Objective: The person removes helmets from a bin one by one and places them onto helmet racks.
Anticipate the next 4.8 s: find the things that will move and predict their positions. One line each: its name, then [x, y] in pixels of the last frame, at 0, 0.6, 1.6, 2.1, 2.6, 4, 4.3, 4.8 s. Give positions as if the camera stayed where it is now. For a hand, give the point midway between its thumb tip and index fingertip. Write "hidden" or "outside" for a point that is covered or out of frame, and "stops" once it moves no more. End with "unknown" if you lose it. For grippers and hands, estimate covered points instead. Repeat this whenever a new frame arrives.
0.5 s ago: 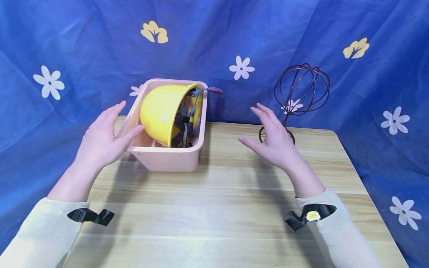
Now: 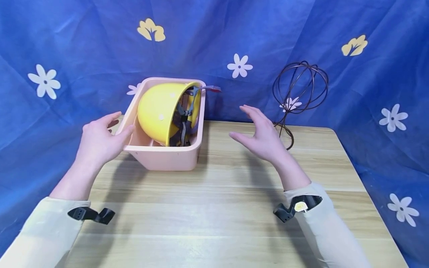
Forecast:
yellow hard hat: [168, 112] [168, 112] [168, 112] [166, 112] [164, 112] [162, 105] [161, 102] [164, 93]
right hand: [224, 119] [210, 120] [176, 117] [163, 109] [157, 112] [160, 106] [161, 103] [168, 94]

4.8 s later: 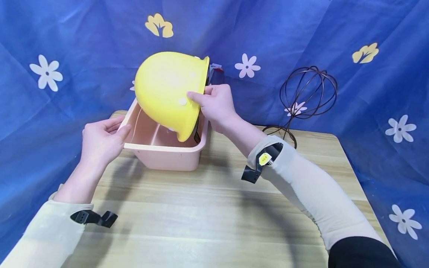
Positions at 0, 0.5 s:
yellow hard hat: [171, 92] [178, 74]
right hand: [175, 93] [185, 77]

